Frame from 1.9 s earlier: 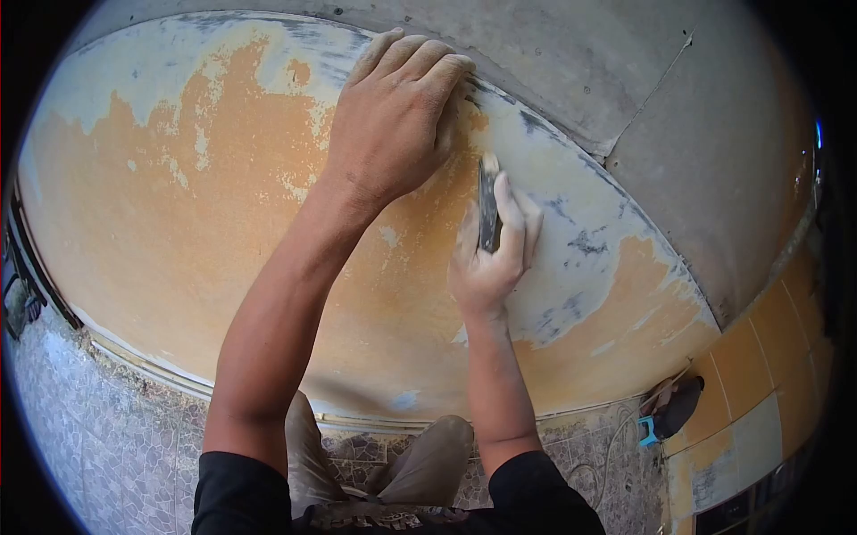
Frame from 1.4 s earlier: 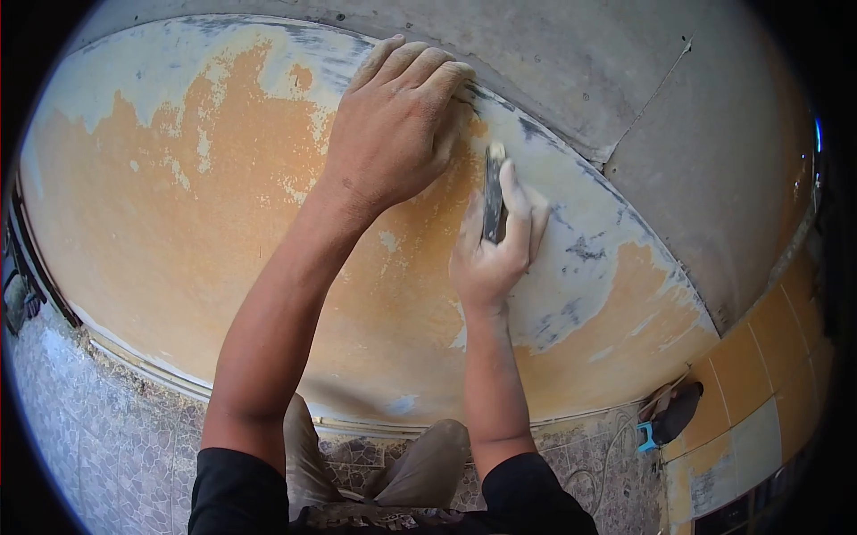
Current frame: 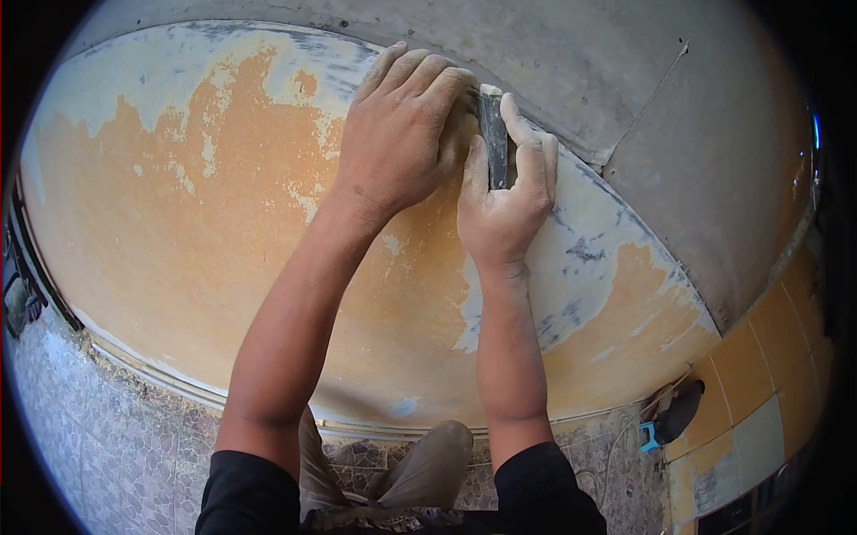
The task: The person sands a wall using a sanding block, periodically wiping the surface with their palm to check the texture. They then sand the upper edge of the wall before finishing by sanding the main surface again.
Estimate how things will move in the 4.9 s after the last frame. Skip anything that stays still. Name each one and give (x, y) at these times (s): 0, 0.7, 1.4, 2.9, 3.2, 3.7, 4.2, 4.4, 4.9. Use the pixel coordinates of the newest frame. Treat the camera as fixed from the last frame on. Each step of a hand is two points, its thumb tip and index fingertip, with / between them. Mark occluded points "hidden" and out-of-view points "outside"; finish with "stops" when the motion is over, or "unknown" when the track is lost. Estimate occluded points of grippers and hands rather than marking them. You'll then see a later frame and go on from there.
sandpaper-wrapped sanding block: (494, 139) (485, 184) (456, 105) (502, 160) (470, 284) (471, 276) (483, 244) (457, 304) (451, 330)
left hand: (455, 108)/(465, 77) (427, 87)/(393, 52) (393, 59)/(396, 49) (397, 64)/(397, 50) (403, 66)/(401, 53) (409, 77)/(394, 54) stops
right hand: (480, 148)/(504, 109) (471, 188)/(487, 150) (461, 118)/(443, 64) (491, 163)/(520, 124) (463, 273)/(481, 255) (462, 278)/(485, 258) (467, 242)/(501, 216) (450, 300)/(469, 286) (446, 322)/(464, 310)

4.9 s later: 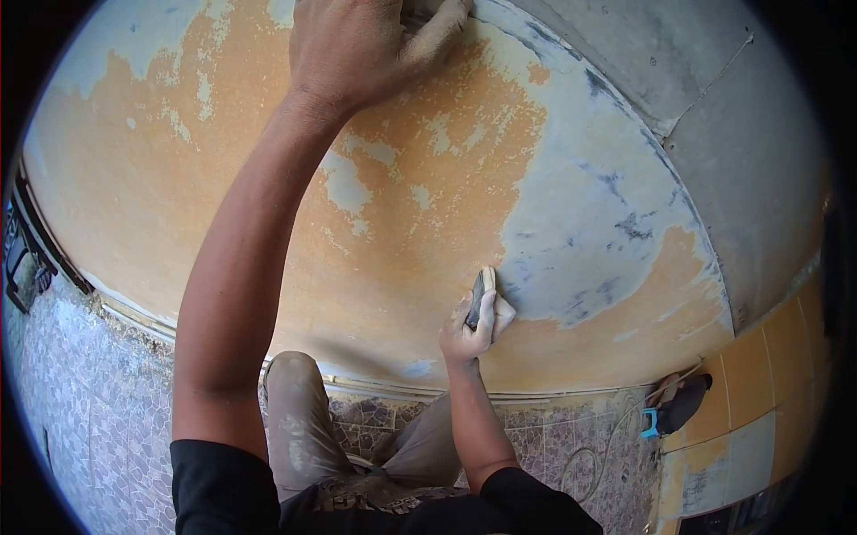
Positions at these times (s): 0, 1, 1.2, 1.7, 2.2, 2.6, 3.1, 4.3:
sandpaper-wrapped sanding block: (479, 298) (479, 305) (537, 231) (554, 224) (551, 227) (483, 290) (490, 285) (566, 194)
right hand: (474, 288)/(497, 277) (475, 291)/(501, 284) (521, 232)/(562, 210) (535, 226)/(578, 208) (536, 224)/(584, 205) (472, 285)/(509, 275) (480, 281)/(518, 268) (550, 202)/(589, 165)

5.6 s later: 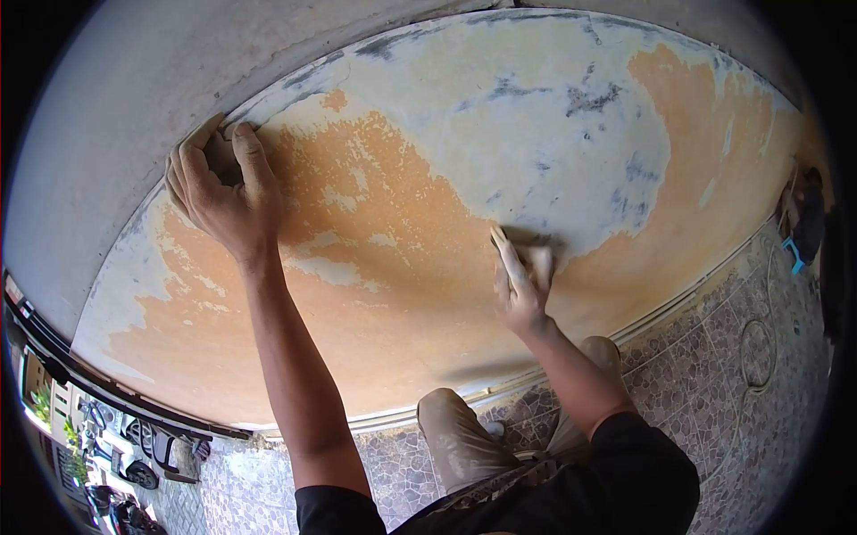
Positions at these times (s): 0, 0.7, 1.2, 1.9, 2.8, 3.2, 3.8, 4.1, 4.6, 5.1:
sandpaper-wrapped sanding block: (503, 254) (514, 310) (499, 344) (444, 367) (403, 393) (254, 336) (282, 112) (375, 137) (292, 131) (272, 92)
left hand: (240, 126)/(223, 116) (305, 197)/(270, 178) (479, 347)/(468, 304) (411, 364)/(398, 337) (371, 389)/(364, 372) (231, 328)/(197, 320) (312, 127)/(270, 86) (406, 154)/(378, 110) (327, 126)/(276, 101) (299, 84)/(245, 62)
right hand: (500, 258)/(497, 235) (508, 312)/(529, 265) (503, 326)/(496, 318) (522, 298)/(533, 239) (423, 236)/(363, 184) (590, 35)/(594, 3) (583, 24)/(591, 7) (580, 18)/(592, 5) (575, 13)/(585, 4) (582, 17)/(589, 6)

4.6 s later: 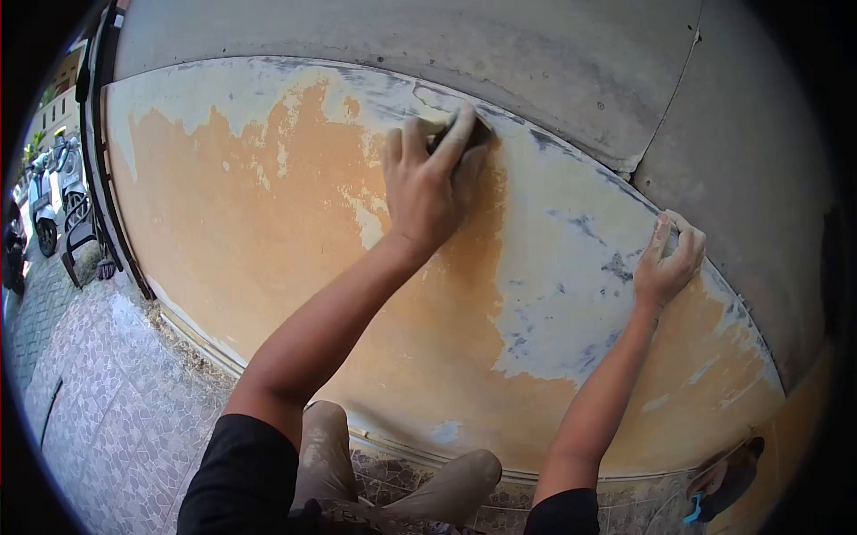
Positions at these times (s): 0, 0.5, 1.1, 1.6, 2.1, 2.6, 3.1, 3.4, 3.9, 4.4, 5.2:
sandpaper-wrapped sanding block: (459, 134) (475, 102) (470, 157) (514, 152) (527, 162) (372, 84) (384, 84) (372, 63) (491, 109) (558, 129) (537, 172)
left hand: (477, 151)/(471, 109) (490, 114)/(482, 71) (484, 177)/(483, 135) (515, 178)/(529, 134) (530, 187)/(552, 149) (396, 85)/(365, 55) (407, 84)/(379, 51) (398, 64)/(371, 36) (502, 123)/(503, 80) (560, 149)/(583, 114) (534, 189)/(557, 155)

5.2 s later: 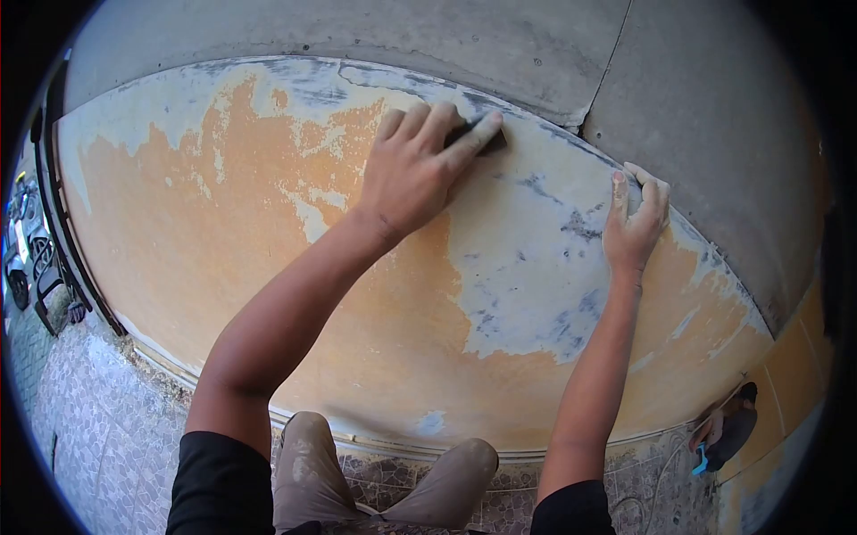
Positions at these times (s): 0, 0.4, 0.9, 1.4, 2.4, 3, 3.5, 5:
sandpaper-wrapped sanding block: (475, 136) (474, 165) (366, 75) (341, 81) (508, 171) (451, 148) (311, 100) (341, 172)
left hand: (476, 155)/(495, 115) (461, 177)/(501, 150) (382, 83)/(367, 36) (364, 86)/(342, 51) (499, 188)/(533, 161) (451, 166)/(465, 122) (327, 107)/(307, 70) (362, 177)/(348, 140)

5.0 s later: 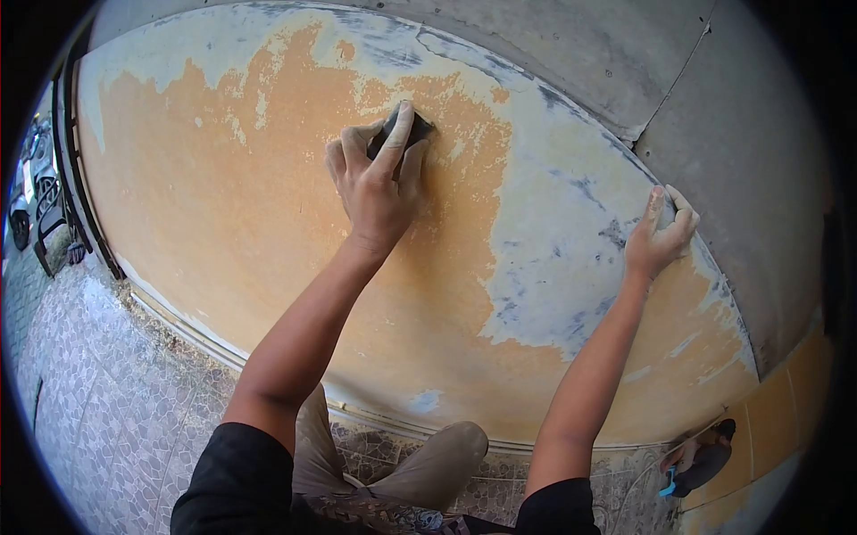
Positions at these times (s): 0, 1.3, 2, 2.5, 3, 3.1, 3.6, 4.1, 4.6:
sandpaper-wrapped sanding block: (400, 138) (508, 311) (452, 182) (485, 196) (535, 201) (435, 242) (503, 285) (500, 292) (509, 314)
left hand: (419, 146)/(415, 106) (391, 268)/(362, 180) (405, 28)/(405, 13) (402, 31)/(404, 16) (409, 35)/(410, 14) (408, 35)/(411, 14) (403, 32)/(403, 10) (403, 45)/(408, 10) (386, 3)/outside
right hand: (654, 187)/(667, 189) (520, 328)/(518, 315) (437, 192)/(432, 170) (464, 193)/(506, 183) (501, 194)/(543, 184) (418, 251)/(440, 232) (482, 278)/(520, 280) (479, 287)/(518, 288) (489, 306)/(521, 309)

